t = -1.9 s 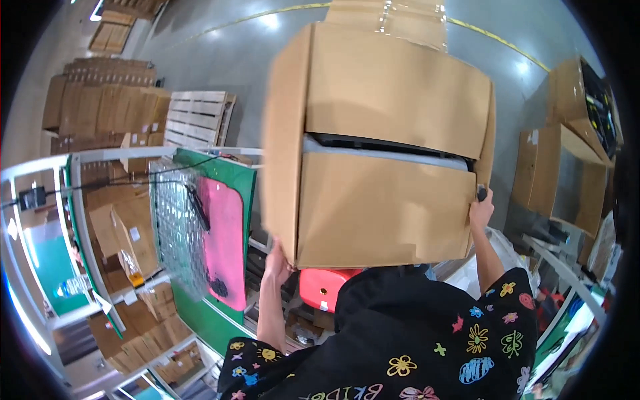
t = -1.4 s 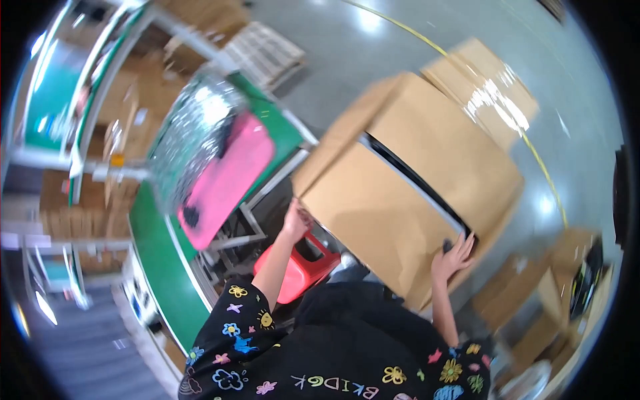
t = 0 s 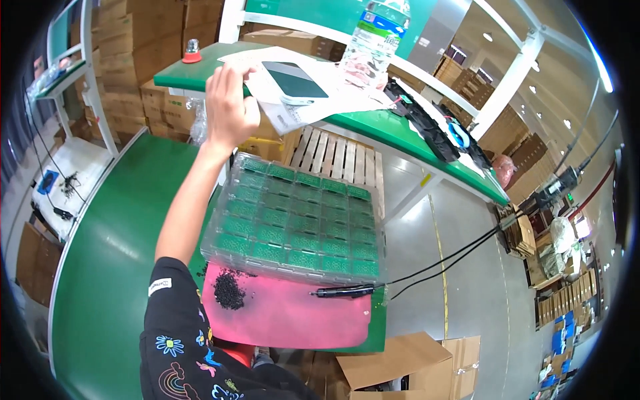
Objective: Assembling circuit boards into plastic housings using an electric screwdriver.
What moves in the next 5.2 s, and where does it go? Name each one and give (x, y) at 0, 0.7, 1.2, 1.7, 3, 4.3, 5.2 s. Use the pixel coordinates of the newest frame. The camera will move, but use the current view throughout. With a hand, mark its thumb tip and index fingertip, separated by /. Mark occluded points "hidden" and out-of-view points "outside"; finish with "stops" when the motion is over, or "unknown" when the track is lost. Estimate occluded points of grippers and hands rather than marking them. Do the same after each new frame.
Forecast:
large cardboard box with flaps: (400, 375) (397, 398) outside outside outside outside outside
left hand: (244, 94)/(252, 73) (225, 88)/(224, 70) outside (320, 384)/(312, 377) (355, 372)/(352, 369) (294, 368)/(290, 368) (264, 355)/(261, 355)
right hand: (430, 387)/(436, 388) outside outside outside outside outside outside

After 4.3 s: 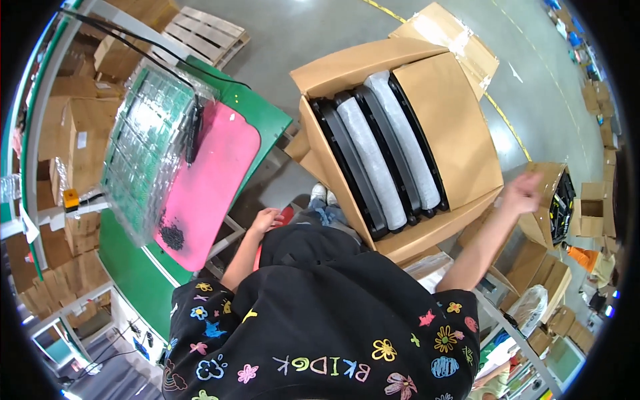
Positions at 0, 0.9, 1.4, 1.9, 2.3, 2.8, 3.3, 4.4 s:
small blade with dark wrapped handle: hidden hidden (434, 131) (216, 191) (229, 189) (191, 212) (200, 284) (163, 267)
red plastic stool: (280, 218) (280, 218) (280, 218) (302, 255) (324, 259) hidden hidden hidden
left hand: (281, 208)/(284, 210) (264, 222)/(266, 223) (264, 225)/(268, 225) (287, 263)/(282, 269) (306, 272)/(301, 290) (276, 263)/(277, 265) (207, 262)/(201, 247) (175, 259)/(172, 261)
right hand: (538, 200)/(541, 185) (534, 209)/(534, 200) (420, 125)/(416, 124) (231, 182)/(222, 183) (228, 188)/(217, 191) (208, 197)/(199, 195) (216, 257)/(196, 253) (190, 193)/(170, 184)

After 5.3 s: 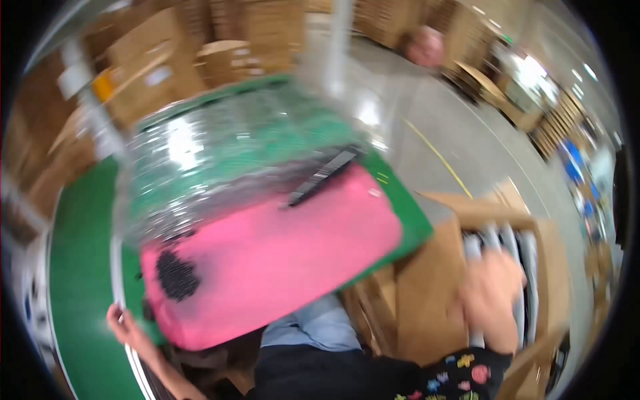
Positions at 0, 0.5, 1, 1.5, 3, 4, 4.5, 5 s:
glossy black plastic housing: hidden (468, 313) (482, 308) (514, 304) (302, 265) stops
green circuit board: hidden hidden hidden hidden hidden (249, 225) (260, 230) (288, 273)
left hand: (131, 295)/(126, 287) (280, 345)/(282, 345) (349, 383)/(356, 385) (355, 382)/(359, 384) (263, 238)/(264, 232) (222, 221)/(217, 196) (248, 256)/(237, 220) (263, 295)/(270, 256)
right hand: (476, 290)/(483, 284) (477, 303)/(493, 284) (496, 324)/(509, 291) (548, 321)/(560, 287) (248, 94)/(246, 86) (278, 200)/(255, 196) (285, 197)/(284, 186) (326, 279)/(318, 251)

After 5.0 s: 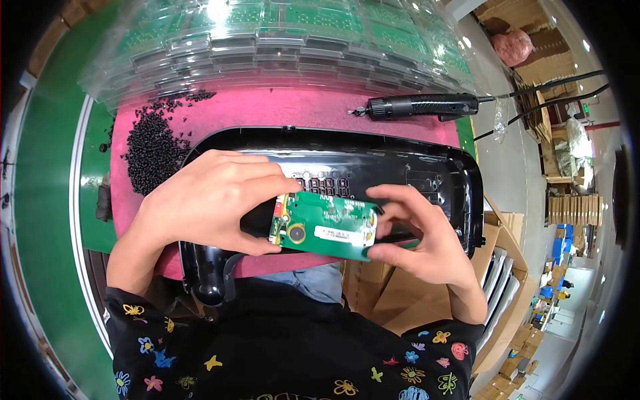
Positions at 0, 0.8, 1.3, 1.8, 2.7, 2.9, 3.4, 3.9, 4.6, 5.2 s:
green circuit board: (325, 226) (319, 187) stops
black electric screwdriver: (420, 106) (420, 106) (420, 106) (420, 106) (432, 107) (434, 92) (445, 103) (453, 211) (432, 267) (446, 240)
left hand: (266, 238)/(299, 186) (269, 217)/(288, 162) (269, 218)/(290, 165) (274, 216)/(291, 164) (187, 152)/(187, 124) (191, 144)/(194, 125) (186, 116)/(189, 107) (270, 179)/(268, 157) (285, 223)/(309, 187) (286, 190)/(284, 176)
right hand: (371, 249)/(371, 202) (359, 213)/(361, 167) (361, 214)/(362, 168) (363, 212)/(365, 168) (461, 109)/(468, 92) (464, 93)/(499, 93) (472, 79)/(465, 59) (528, 288)/(548, 203) (451, 359)/(503, 273) (490, 317)/(513, 234)

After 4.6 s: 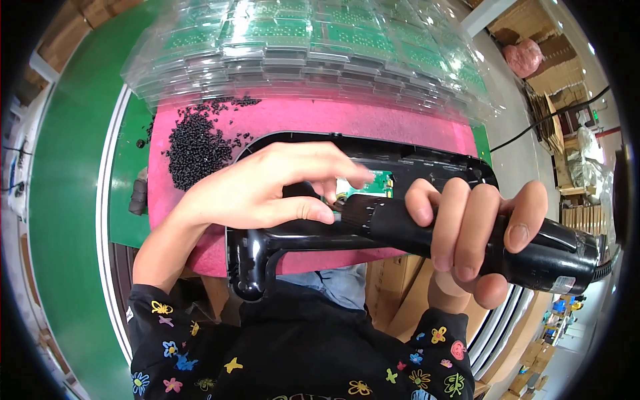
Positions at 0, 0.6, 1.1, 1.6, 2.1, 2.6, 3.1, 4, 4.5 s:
black electric screwdriver: (470, 238) (484, 216) (486, 176) (472, 162) (472, 152) (466, 206) (485, 237) (442, 162) (424, 138)
left hand: (335, 218)/(356, 187) (333, 189)/(335, 176) (334, 193)/(327, 184) (327, 208)/(317, 199) (329, 205)/(323, 193) (344, 216)/(340, 198) (340, 198)/(352, 195) (323, 152)/(319, 155) (320, 167)/(314, 160)
right hand: (495, 305)/(523, 234) (518, 274)/(527, 207) (482, 163)/(490, 133) (462, 155)/(467, 125) (462, 146)/(448, 118) (548, 214)/(523, 173) (564, 289)/(564, 231) (457, 151)/(433, 119) (404, 136)/(387, 110)

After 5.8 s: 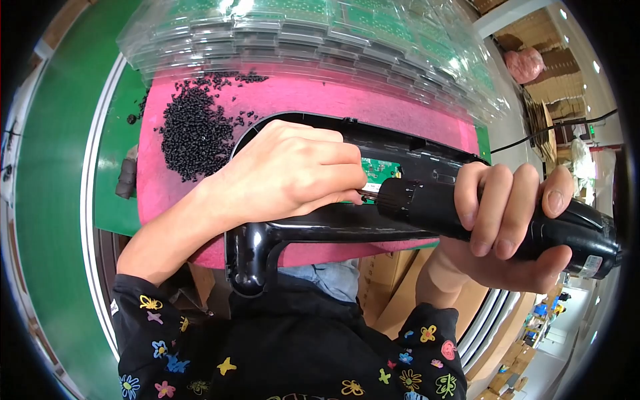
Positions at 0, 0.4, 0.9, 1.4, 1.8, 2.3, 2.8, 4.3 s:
glossy black plastic housing: (358, 183) (358, 183) (358, 183) (358, 183) (358, 183) (358, 183) (358, 183) (363, 197)
green circuit board: (373, 177) (373, 177) (373, 177) (373, 177) (373, 177) (368, 183) (367, 181) (365, 195)
black electric screwdriver: (495, 220) (471, 208) (451, 186) (464, 204) (503, 233) (508, 202) (494, 191) (462, 123)
left hand: (346, 197)/(346, 179) (345, 181)/(341, 166) (343, 171)/(337, 156) (326, 181)/(325, 167) (345, 198)/(348, 181) (321, 203)/(347, 162) (319, 205)/(346, 167) (301, 149)/(298, 125)
right hand: (565, 275)/(559, 202) (499, 237)/(480, 170) (414, 234)/(418, 154) (443, 219)/(438, 160) (553, 289)/(550, 211) (511, 205)/(500, 167) (517, 197)/(502, 165) (505, 157)/(506, 149)

